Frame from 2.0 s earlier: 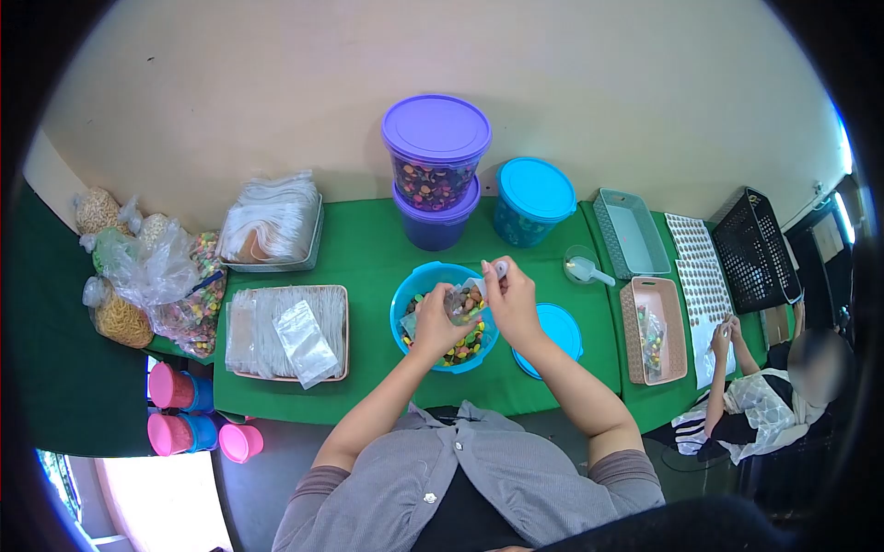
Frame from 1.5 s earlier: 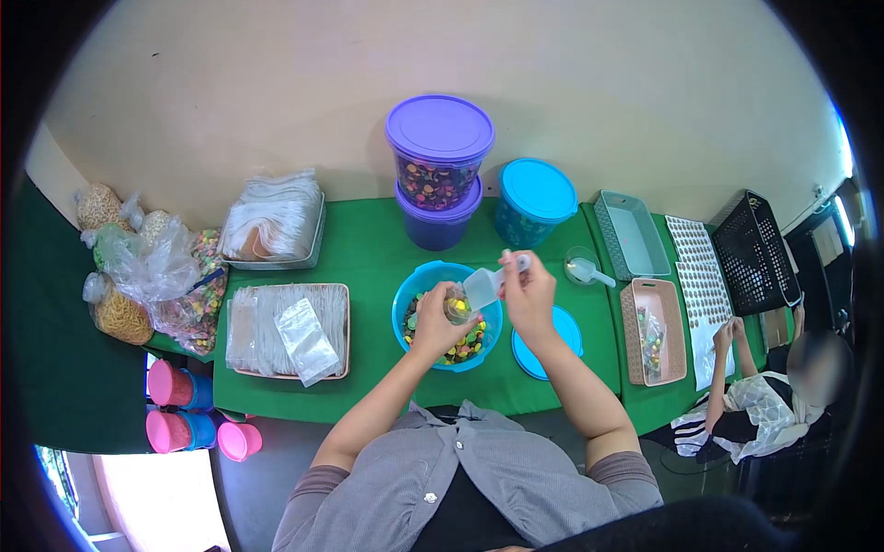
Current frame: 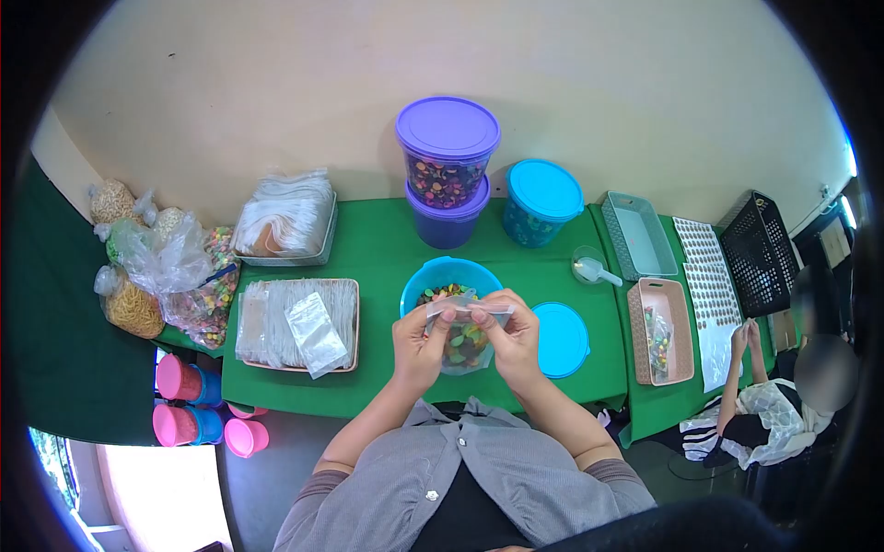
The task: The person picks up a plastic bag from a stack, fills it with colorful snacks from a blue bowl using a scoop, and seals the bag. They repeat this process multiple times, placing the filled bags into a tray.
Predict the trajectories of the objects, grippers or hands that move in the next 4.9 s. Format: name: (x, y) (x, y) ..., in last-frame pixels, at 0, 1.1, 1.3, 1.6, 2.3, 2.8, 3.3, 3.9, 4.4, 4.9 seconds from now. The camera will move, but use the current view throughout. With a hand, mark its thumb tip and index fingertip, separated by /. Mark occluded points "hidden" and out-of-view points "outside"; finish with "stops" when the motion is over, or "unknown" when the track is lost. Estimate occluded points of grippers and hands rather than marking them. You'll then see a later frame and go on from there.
clear zip bag: (467, 335) (667, 323) (661, 325) (658, 314) (656, 322) stops
clear zip bag: (316, 335) (316, 335) (320, 334) (315, 325) (423, 328) (466, 293) (437, 309) (444, 330) (443, 345) (422, 345)
clear zip bag: hidden hidden hidden hidden (407, 354) (315, 320) stops
left hand: (453, 311)/(459, 305) (329, 327)/(321, 316) (323, 343)/(304, 332) (330, 343)/(301, 328) (403, 331)/(389, 328) (305, 320)/(273, 311) (439, 311)/(427, 288) (468, 353)/(479, 313) (462, 362)/(446, 335) (404, 328)/(397, 317)
right hand: (474, 315)/(474, 312) (668, 332)/(675, 333) (670, 337)/(683, 334) (670, 316)/(686, 311) (431, 321)/(429, 312) (492, 291)/(485, 296) (478, 309)/(475, 310) (462, 358)/(463, 358) (464, 355)/(458, 339) (435, 382)/(431, 323)

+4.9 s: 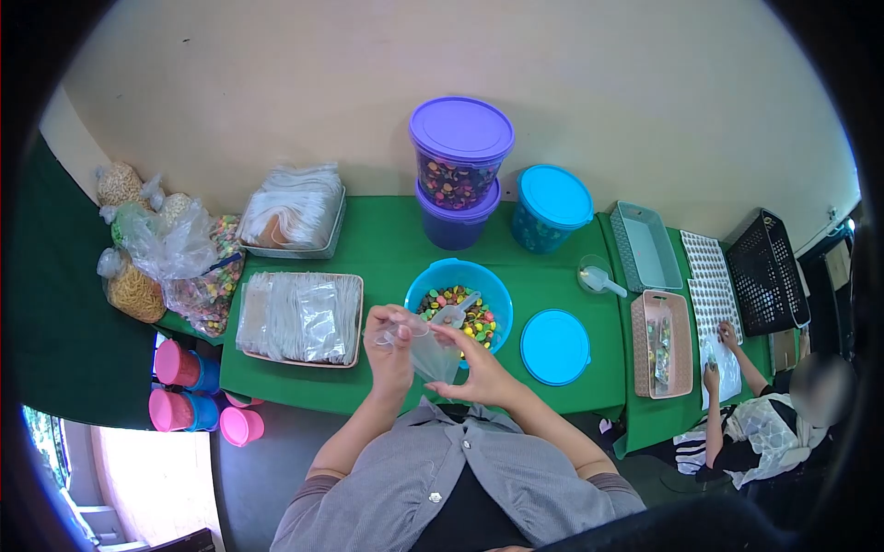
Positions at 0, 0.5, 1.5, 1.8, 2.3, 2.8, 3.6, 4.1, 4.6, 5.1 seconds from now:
clear plastic scoop: (454, 313) (454, 313) (454, 313) (449, 319) (451, 283) (444, 313) (445, 321) (446, 327) (462, 320) (526, 302)
clear zip bag: (425, 348) (412, 342) (394, 344) (382, 329) (393, 334) (392, 332) (390, 339) (386, 348) (367, 327) (452, 320)
left hand: (409, 331)/(403, 319) (365, 324)/(367, 308) (409, 346)/(369, 310) (406, 324)/(385, 304) (415, 332)/(395, 314) (413, 329)/(395, 311) (411, 337)/(394, 317) (406, 350)/(392, 328) (385, 317)/(357, 301) (476, 334)/(459, 299)
right hand: (436, 385)/(436, 326) (452, 340)/(437, 338) (445, 337)/(441, 296) (474, 314)/(462, 298) (473, 296)/(471, 287) (471, 322)/(468, 320) (456, 295)/(452, 304) (463, 303)/(456, 313) (502, 298)/(489, 301) (584, 287)/(567, 285)

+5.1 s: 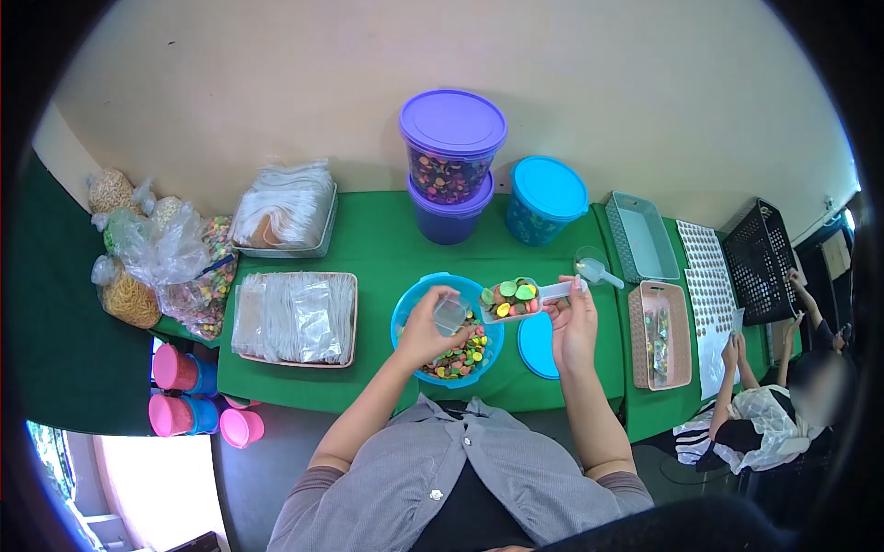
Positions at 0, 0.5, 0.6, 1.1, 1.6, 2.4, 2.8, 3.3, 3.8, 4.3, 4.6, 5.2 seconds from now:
clear plastic scoop: (522, 297) (500, 307) (497, 307) (496, 306) (491, 307) hidden hidden (474, 339) stops
clear zip bag: (447, 317) (458, 318) (459, 318) (461, 319) (424, 298) (461, 339) (467, 365) (664, 329) (656, 312) (652, 318) (652, 318) hidden
clear zip bag: (314, 320) (314, 320) (314, 320) (314, 320) (314, 320) (314, 320) (314, 320) (314, 320) (314, 330) (437, 334) (427, 351) (431, 331)
left hand: (473, 331)/(454, 296) (474, 339)/(465, 299) (475, 339)/(466, 299) (477, 336)/(467, 300) (426, 291)/(411, 274) (453, 314)/(451, 314) (446, 317)/(458, 324) (319, 335)/(297, 324) (315, 333)/(287, 318) (422, 344)/(414, 327) (435, 340)/(408, 298) (433, 346)/(424, 324)
right hand: (581, 282)/(564, 280) (547, 284)/(535, 286) (544, 284)/(534, 286) (533, 289)/(526, 287) (509, 300)/(508, 295) (468, 322)/(468, 319) (497, 332)/(483, 333) (670, 343)/(672, 343) (646, 321)/(668, 322) (466, 332)/(466, 301) (449, 349)/(448, 336) (461, 345)/(450, 316)

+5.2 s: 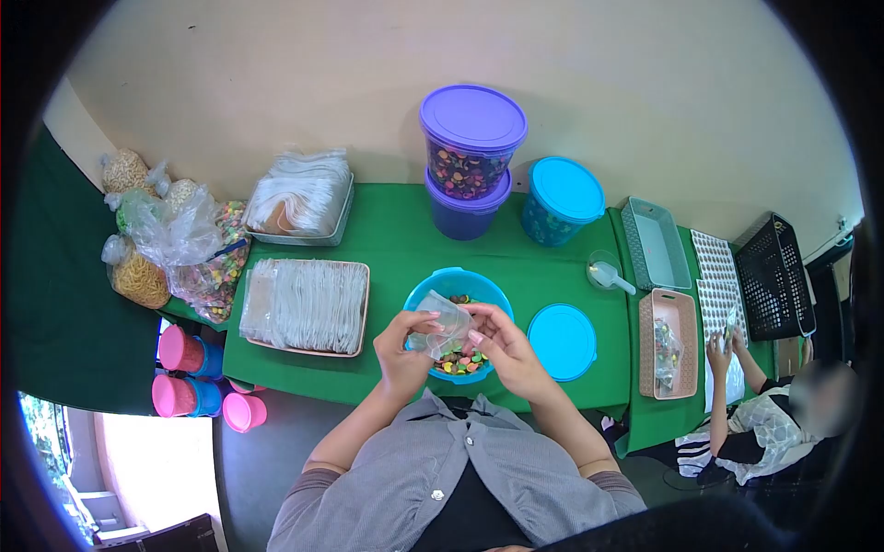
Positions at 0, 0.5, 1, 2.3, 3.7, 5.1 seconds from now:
clear plastic scoop: (484, 336) (484, 336) (484, 336) hidden (449, 314) (503, 308)
clear zip bag: (442, 324) (438, 340) (430, 344) (400, 296) (392, 296) (478, 320)
left hand: (443, 340)/(435, 317) (469, 360)/(483, 324) (460, 351)/(437, 324) (422, 295)/(406, 278) (410, 295)/(398, 279) (489, 339)/(477, 298)
right hand: (471, 341)/(462, 310) (463, 362)/(464, 353) (436, 370)/(442, 305) (456, 307)/(447, 298) (463, 294)/(456, 302) (519, 306)/(524, 294)

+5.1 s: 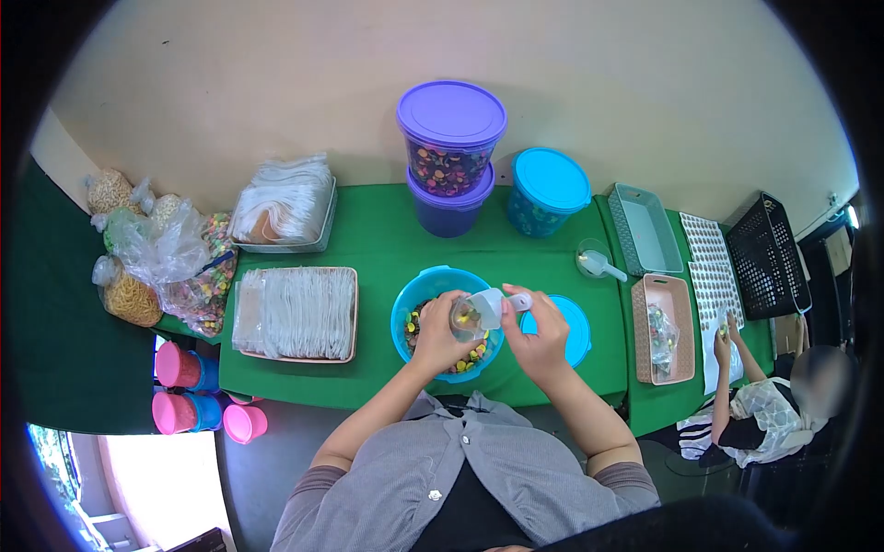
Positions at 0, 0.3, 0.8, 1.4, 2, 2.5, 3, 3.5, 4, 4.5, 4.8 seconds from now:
clear plastic scoop: (490, 306) (493, 293) (452, 332) (474, 299) (492, 292) (463, 337) (456, 333) (449, 330) stops
clear zip bag: (466, 320) (409, 306) (370, 299) (361, 295) (447, 308) (418, 294) (456, 333) (457, 346) (629, 274) (664, 330) (660, 324)
left hand: (480, 337)/(465, 297) (427, 295)/(404, 275) (386, 285)/(362, 271) (379, 285)/(357, 269) (463, 326)/(448, 287) (400, 281)/(410, 268) (445, 312)/(447, 304) (443, 323)/(450, 322) (360, 295)/(356, 286) (349, 325)/(332, 308) (349, 321)/(342, 313)
right hand: (506, 305)/(510, 292) (512, 286)/(513, 281) (453, 322)/(455, 314) (503, 275)/(496, 280) (509, 300)/(519, 277) (474, 316)/(477, 309) (462, 315)/(457, 305) (468, 329)/(467, 324) (653, 296)/(654, 291) (660, 350)/(682, 357) (659, 328)/(682, 330)

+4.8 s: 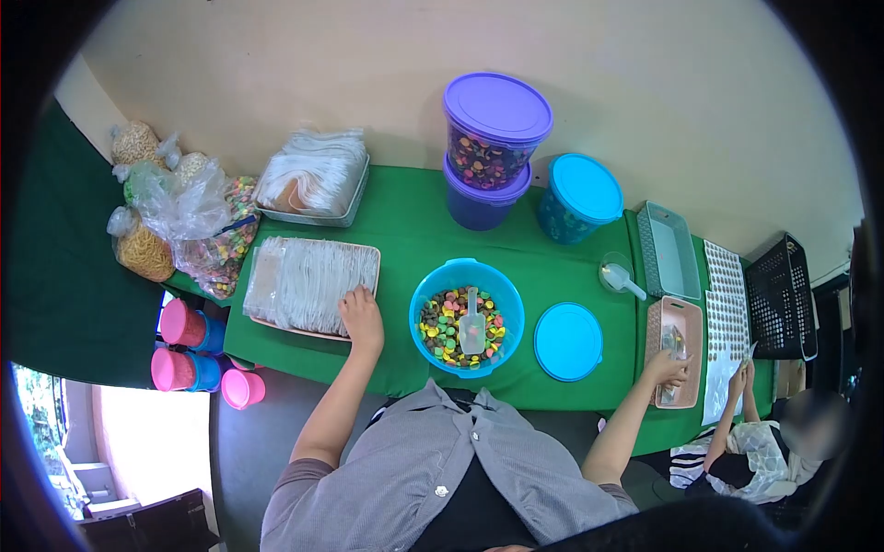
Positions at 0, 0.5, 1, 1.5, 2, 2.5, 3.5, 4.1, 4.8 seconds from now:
clear plastic scoop: (472, 327) (472, 327) (472, 327) (472, 327) (472, 327) (472, 327) (472, 327) (473, 331) (453, 307)
clear zip bag: hidden hidden (319, 288) (313, 294) (320, 336) (417, 353) (410, 345) (375, 290) (411, 289)
left hand: (366, 301)/(361, 291) (362, 300)/(360, 302) (313, 292)/(308, 296) (286, 299)/(286, 297) (290, 342)/(280, 321) (421, 362)/(403, 344) (431, 355)/(404, 324) (401, 285)/(374, 271) (426, 288)/(409, 274)
right hand: (671, 351)/(692, 357) (669, 324)/(691, 324) (592, 287)/(608, 270) (358, 326)/(353, 302) (350, 349)/(350, 354) (450, 357)/(455, 328) (429, 371)/(431, 317) (481, 317)/(481, 310) (472, 312)/(469, 306)

